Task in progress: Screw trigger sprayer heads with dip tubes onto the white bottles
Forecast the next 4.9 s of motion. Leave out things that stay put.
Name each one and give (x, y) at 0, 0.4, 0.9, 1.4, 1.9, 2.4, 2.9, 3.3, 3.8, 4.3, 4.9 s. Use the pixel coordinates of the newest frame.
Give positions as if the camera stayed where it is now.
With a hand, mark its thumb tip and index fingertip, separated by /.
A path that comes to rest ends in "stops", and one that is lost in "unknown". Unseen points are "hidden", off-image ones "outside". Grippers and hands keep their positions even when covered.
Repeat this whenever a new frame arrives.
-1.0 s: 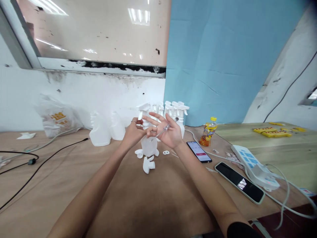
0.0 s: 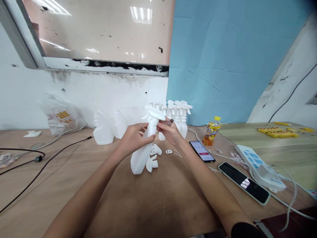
white plastic bottle: (141, 155) (141, 155) (140, 155) (122, 139) (121, 135) stops
white trigger sprayer head: (155, 114) (157, 117) (156, 118) (186, 101) (182, 121) (173, 136) (174, 136) (154, 156) (153, 157) (152, 157) (156, 164)
small metal screwdriver: (170, 122) (167, 122) (168, 123) (191, 114) (190, 123) (179, 138) (179, 140) (177, 144) (174, 151) (174, 159) (177, 158)
left hand: (155, 136)/(155, 127) (155, 136)/(154, 128) (153, 137)/(154, 129) (130, 125)/(122, 119) (124, 123)/(114, 119) (135, 124)/(132, 122) (170, 175)/(170, 172) (157, 156)/(157, 153) (151, 154)/(154, 158) (151, 154)/(153, 157) (156, 159)/(154, 162)
right hand: (157, 124)/(156, 120) (154, 126)/(154, 123) (156, 123)/(156, 121) (183, 108)/(183, 108) (179, 121)/(185, 127) (173, 138)/(172, 138) (176, 141)/(173, 137) (162, 160)/(156, 153) (168, 150)/(167, 152) (167, 158)/(167, 160) (169, 158)/(172, 162)

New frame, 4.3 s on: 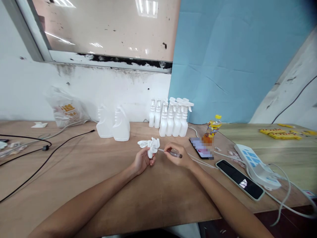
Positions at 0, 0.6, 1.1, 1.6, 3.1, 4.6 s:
white trigger sprayer head: (152, 150) (155, 157) (150, 150) (150, 150) (149, 147) (140, 153)
left hand: (151, 148)/(152, 151) (155, 153)/(154, 156) (150, 147)/(150, 152) (151, 147)/(150, 153) (152, 149)/(150, 143) (139, 146)/(138, 144)
right hand: (166, 152)/(166, 154) (168, 152)/(170, 156) (166, 148)/(167, 152) (163, 151)/(159, 150) (171, 148)/(166, 155) (151, 101)/(152, 101)

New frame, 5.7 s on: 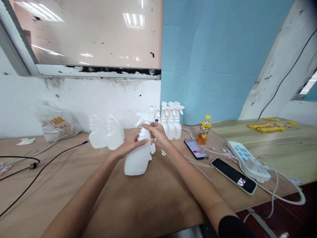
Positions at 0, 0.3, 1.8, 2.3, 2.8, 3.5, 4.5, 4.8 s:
white plastic bottle: (138, 157) (134, 161) (102, 153) (94, 147) (93, 146) (91, 143) stops
white trigger sprayer head: (145, 119) (142, 121) (182, 95) (161, 118) (169, 137) (156, 134) (143, 143) (141, 142)
small metal screwdriver: (155, 124) (152, 125) (186, 109) (171, 119) (172, 131) (162, 128) (160, 126) (156, 134)
left hand: (146, 141)/(146, 134) (149, 141)/(142, 136) (113, 141)/(110, 134) (97, 135)/(88, 133) unknown
right hand: (142, 123)/(151, 126) (139, 126)/(145, 128) (181, 102)/(184, 106) (162, 121)/(170, 123) (170, 137)/(171, 137) (155, 131)/(159, 133) (152, 129)/(153, 132) (151, 138)/(150, 138)

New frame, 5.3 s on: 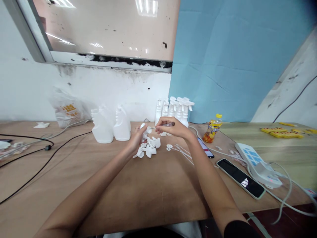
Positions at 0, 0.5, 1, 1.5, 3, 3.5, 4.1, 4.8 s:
white trigger sprayer head: (146, 131) (149, 135) (144, 133) hidden (152, 160) stops
small metal screwdriver: (164, 125) (167, 126) (164, 125) (169, 129) (224, 168) (182, 149) (187, 147) (191, 141)
left hand: (149, 125)/(146, 128) (152, 128)/(149, 134) (149, 129)/(150, 133) unknown
right hand: (158, 129)/(157, 130) (159, 129)/(162, 131) (155, 129)/(153, 128) (163, 133)/(160, 137) (219, 166)/(217, 162) (180, 152)/(182, 150) (189, 147)/(187, 147) (185, 137)/(182, 140)

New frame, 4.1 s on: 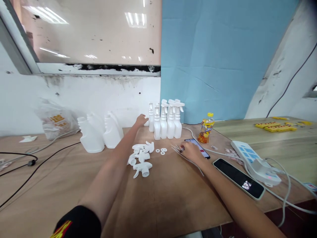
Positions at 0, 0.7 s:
small metal screwdriver: (181, 149) (183, 142)
right hand: (183, 149)/(181, 149) (177, 139)/(175, 142)

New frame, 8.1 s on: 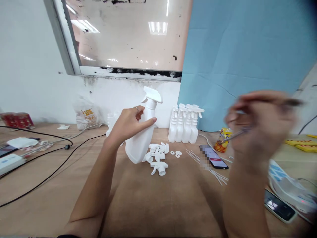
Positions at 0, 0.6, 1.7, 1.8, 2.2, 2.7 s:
white plastic bottle: (139, 140) (156, 148) (143, 141) (136, 137) (132, 135) (133, 134)
white trigger sprayer head: (153, 97) (173, 110) (218, 88) (219, 92) (195, 131) (192, 143)
small metal screwdriver: hidden (185, 127) (207, 118) (218, 119) (208, 142) hidden
left hand: (156, 119)/(148, 117) (171, 133)/(170, 131) (151, 124)/(147, 125) (145, 123)/(138, 123) (139, 123)/(131, 122) (137, 122)/(129, 120)

